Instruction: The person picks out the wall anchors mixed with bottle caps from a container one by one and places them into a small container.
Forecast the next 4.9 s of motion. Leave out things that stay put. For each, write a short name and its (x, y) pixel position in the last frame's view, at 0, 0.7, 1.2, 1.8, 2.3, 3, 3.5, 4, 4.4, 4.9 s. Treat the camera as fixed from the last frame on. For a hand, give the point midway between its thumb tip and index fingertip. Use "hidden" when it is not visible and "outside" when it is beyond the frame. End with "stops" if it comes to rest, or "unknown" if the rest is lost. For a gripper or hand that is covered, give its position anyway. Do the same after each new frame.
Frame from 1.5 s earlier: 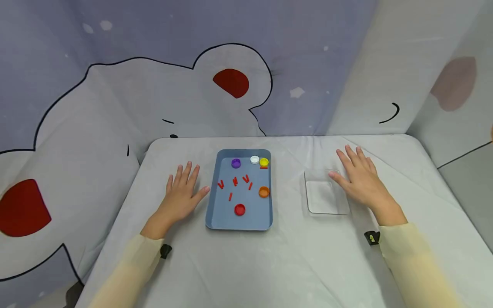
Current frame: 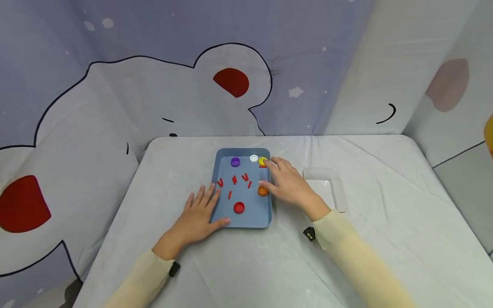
red wall anchor: (250, 184) (250, 184) (250, 184) (249, 184) (250, 183) (257, 179) (269, 176) (287, 175) (301, 175) (315, 177)
right hand: (259, 172) (250, 179) (248, 183) (247, 184) (248, 184) (253, 181) (265, 179) (284, 178) (297, 177) (311, 179)

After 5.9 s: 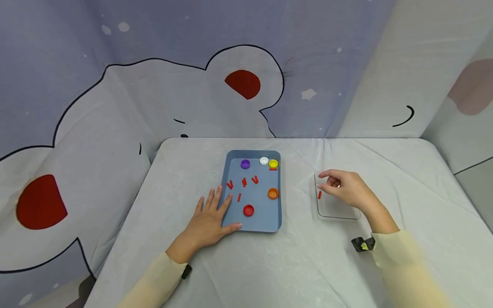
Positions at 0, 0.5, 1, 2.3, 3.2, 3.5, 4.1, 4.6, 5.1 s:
red wall anchor: (257, 179) (257, 179) (257, 179) (257, 179) (257, 178) (257, 178) (258, 178) (264, 176) (281, 177)
right hand: (316, 182) (295, 178) (274, 178) (254, 178) (253, 180) (253, 179) (255, 179) (262, 179) (276, 180)

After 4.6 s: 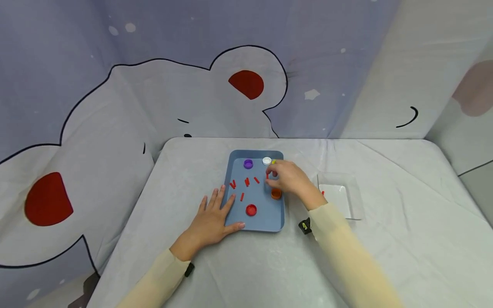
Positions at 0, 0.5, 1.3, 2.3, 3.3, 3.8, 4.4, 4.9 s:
red wall anchor: (267, 176) (284, 177) (312, 177) (336, 182) (329, 191) stops
right hand: (265, 179) (279, 180) (308, 179) (332, 184) (318, 183) (291, 180) (270, 177) (261, 176)

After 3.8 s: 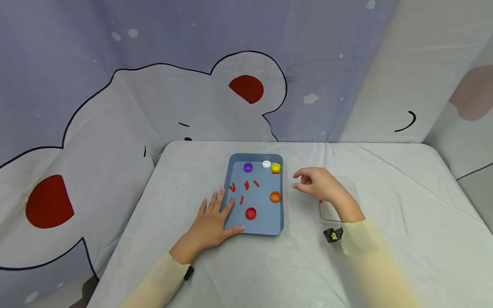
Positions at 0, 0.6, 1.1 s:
right hand: (290, 183) (270, 180) (261, 179)

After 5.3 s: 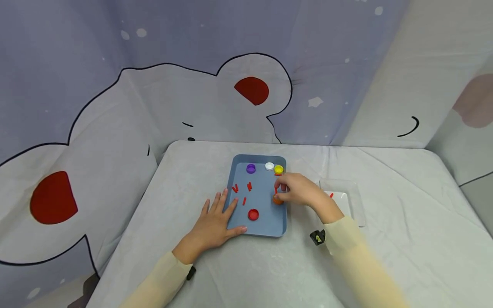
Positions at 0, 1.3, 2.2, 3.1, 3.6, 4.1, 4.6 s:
red wall anchor: (276, 191) (334, 193) (335, 204) stops
right hand: (274, 194) (330, 195) (337, 196) (287, 188) (264, 183) (251, 184) (247, 187)

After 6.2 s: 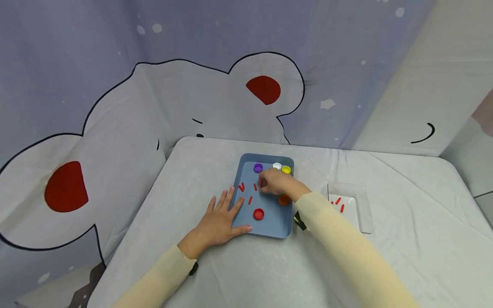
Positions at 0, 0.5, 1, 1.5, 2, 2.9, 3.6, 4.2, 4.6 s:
red wall anchor: (260, 185) (278, 186) (306, 190) (329, 193) (348, 199) (349, 211) stops
right hand: (258, 188) (276, 189) (303, 193) (325, 197) (343, 201) (348, 201) (295, 190) (267, 184) (256, 185)

